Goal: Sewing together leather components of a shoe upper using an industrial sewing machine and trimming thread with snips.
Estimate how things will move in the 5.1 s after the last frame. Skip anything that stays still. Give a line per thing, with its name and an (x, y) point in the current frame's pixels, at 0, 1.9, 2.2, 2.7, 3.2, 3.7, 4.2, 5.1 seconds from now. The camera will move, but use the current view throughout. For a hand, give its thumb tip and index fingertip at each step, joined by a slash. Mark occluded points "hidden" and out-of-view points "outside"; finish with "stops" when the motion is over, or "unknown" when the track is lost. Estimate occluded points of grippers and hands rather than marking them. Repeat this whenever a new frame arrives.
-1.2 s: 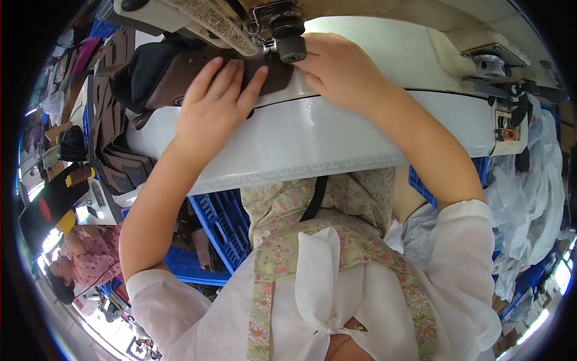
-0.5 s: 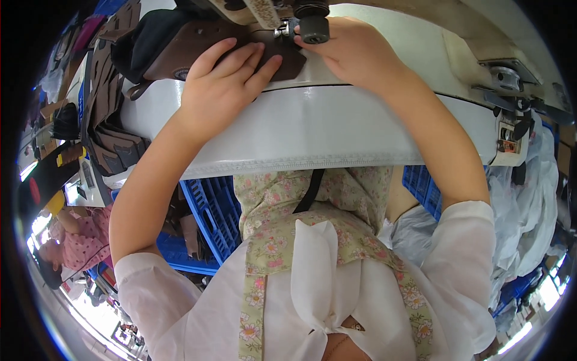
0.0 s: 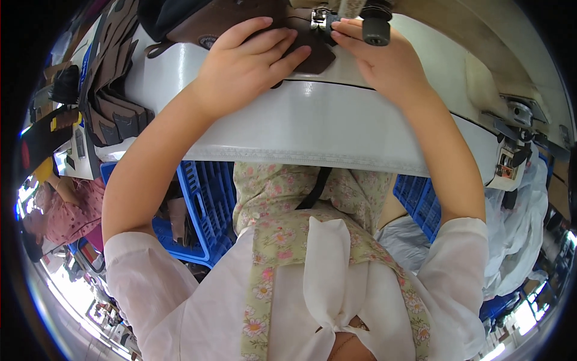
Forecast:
brown leather shoe upper: (230, 18) (236, 16) (234, 10) (234, 9) (237, 7) outside outside outside
left hand: (272, 65)/(307, 46) (279, 62)/(297, 48) (277, 62)/(297, 46) (277, 61)/(297, 46) (278, 59)/(295, 47) (276, 49)/(295, 37) (273, 45)/(296, 36) (268, 36)/(292, 34)

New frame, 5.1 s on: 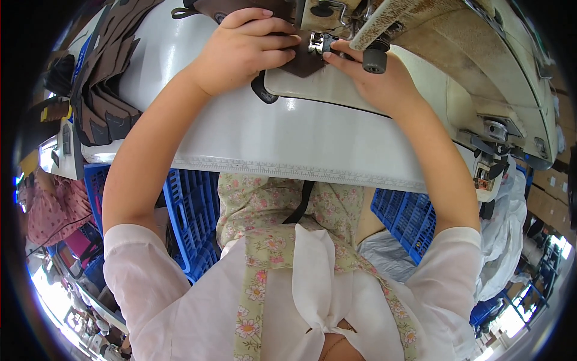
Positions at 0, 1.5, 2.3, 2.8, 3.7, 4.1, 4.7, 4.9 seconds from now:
brown leather shoe upper: (270, 13) (300, 53) (299, 51) (298, 49) (293, 48) stops
left hand: (268, 52)/(291, 53) (275, 47)/(290, 44) (276, 45)/(286, 42) (274, 45)/(281, 43) (272, 41)/(277, 41) (271, 38)/(276, 38) (264, 34)/(280, 36) (272, 36)/(287, 37)
right hand: (352, 65)/(326, 58) (360, 61)/(330, 46) (356, 64)/(332, 47) (352, 65)/(331, 48) (348, 64)/(333, 46) (348, 62)/(333, 45) (334, 50)/(338, 57) (333, 54)/(340, 62)

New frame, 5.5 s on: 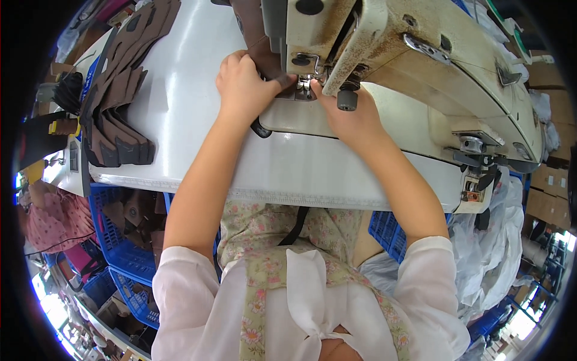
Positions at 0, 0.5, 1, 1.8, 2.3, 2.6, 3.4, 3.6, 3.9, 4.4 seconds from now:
brown leather shoe upper: (261, 41) (258, 31) (266, 23) (261, 22) (262, 21) (262, 21) (254, 59) (264, 57) (261, 60) (250, 67)
left hand: (289, 80)/(255, 60) (288, 84)/(265, 66) (290, 88)/(273, 63) stops
right hand: (325, 95)/(314, 82) (320, 97)/(313, 89) (319, 96)/(328, 101) (323, 103)/(312, 93) (324, 101)/(317, 95) (324, 101)/(315, 91) (482, 174)/(490, 165) (525, 179)/(527, 174) (532, 150)/(521, 148) (498, 178)/(495, 175)

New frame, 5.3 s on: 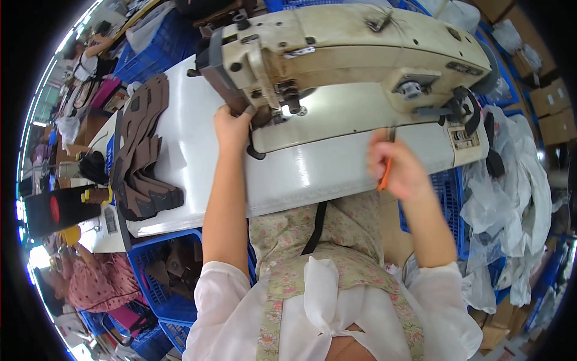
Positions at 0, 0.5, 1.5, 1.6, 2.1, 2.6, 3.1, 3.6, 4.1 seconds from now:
brown leather shoe upper: (230, 93) (230, 78) (204, 97) (203, 98) (205, 100) (206, 100) (177, 108) (146, 150) (140, 180)
orange-handled thread snips: (387, 162) (339, 153) (260, 141) (253, 136) (244, 129) (241, 127) (248, 128) (207, 138) (201, 194)
left hand: (253, 107)/(242, 111) (260, 106)/(251, 109) (210, 121)/(205, 125) (210, 122)/(204, 125) (209, 123)/(203, 123) (211, 124)/(204, 124) (182, 131)/(181, 127) (156, 176)/(151, 170) (150, 217)/(146, 204)
right hand: (375, 147)/(367, 140) (230, 121)/(269, 69) (265, 151)/(262, 135) (261, 147)/(256, 129) (257, 140)/(248, 120) (254, 139)/(246, 122) (221, 143)/(239, 142) (175, 146)/(191, 143) (169, 187)/(174, 182)

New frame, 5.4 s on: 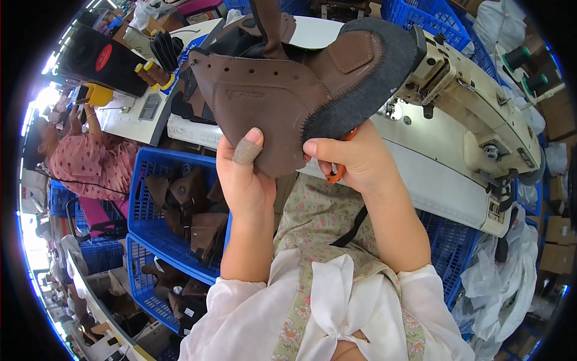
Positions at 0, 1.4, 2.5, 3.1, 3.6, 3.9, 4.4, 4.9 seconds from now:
brown leather shoe upper: (287, 90) (302, 114) (305, 116) (304, 114) (308, 117) (309, 116) (312, 116) (317, 129)
orange-handled thread snips: (341, 158) (346, 146) (350, 156) (345, 150) (347, 156) (345, 155) (343, 159) (393, 144)
left hand: (251, 130)/(255, 112) (289, 156)/(310, 144) (298, 151)/(310, 138) (299, 150)/(312, 142) (299, 154)/(310, 145) (296, 155)/(309, 145) (298, 157)/(310, 142) (302, 174)/(309, 165)
right hand: (307, 145)/(307, 135) (321, 138)/(325, 144) (323, 146)/(324, 146) (318, 146)/(323, 141) (318, 156)/(323, 154) (316, 156)/(321, 153) (318, 159)/(322, 155) (365, 127)/(378, 108)

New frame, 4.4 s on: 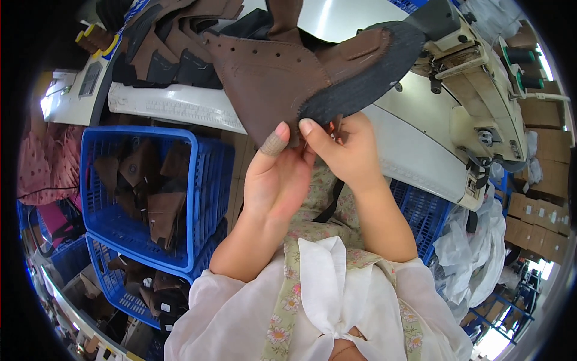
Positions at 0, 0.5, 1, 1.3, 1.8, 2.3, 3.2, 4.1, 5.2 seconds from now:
brown leather shoe upper: (298, 72) (304, 89) (256, 66) (245, 82) (239, 90) (240, 92) (247, 90) (275, 136) (214, 216)
orange-handled thread snips: (335, 129) (405, 119) (248, 221) (374, 121) (326, 133) (333, 124) (351, 101) (360, 157) (321, 186)
left hand: (277, 127)/(291, 106) (279, 146)/(287, 134) (222, 137)/(235, 122) (194, 155)/(186, 149) (197, 159)/(183, 162) (200, 162)/(188, 163) (204, 165)/(196, 164) (237, 197)/(266, 152) (205, 254)/(182, 209)
right hand: (304, 129)/(306, 123) (374, 94)/(388, 72) (246, 191)/(238, 148) (349, 131)/(360, 113) (313, 147)/(314, 117) (320, 137)/(326, 107) (374, 122)/(363, 89) (333, 161)/(343, 158) (299, 207)/(291, 190)

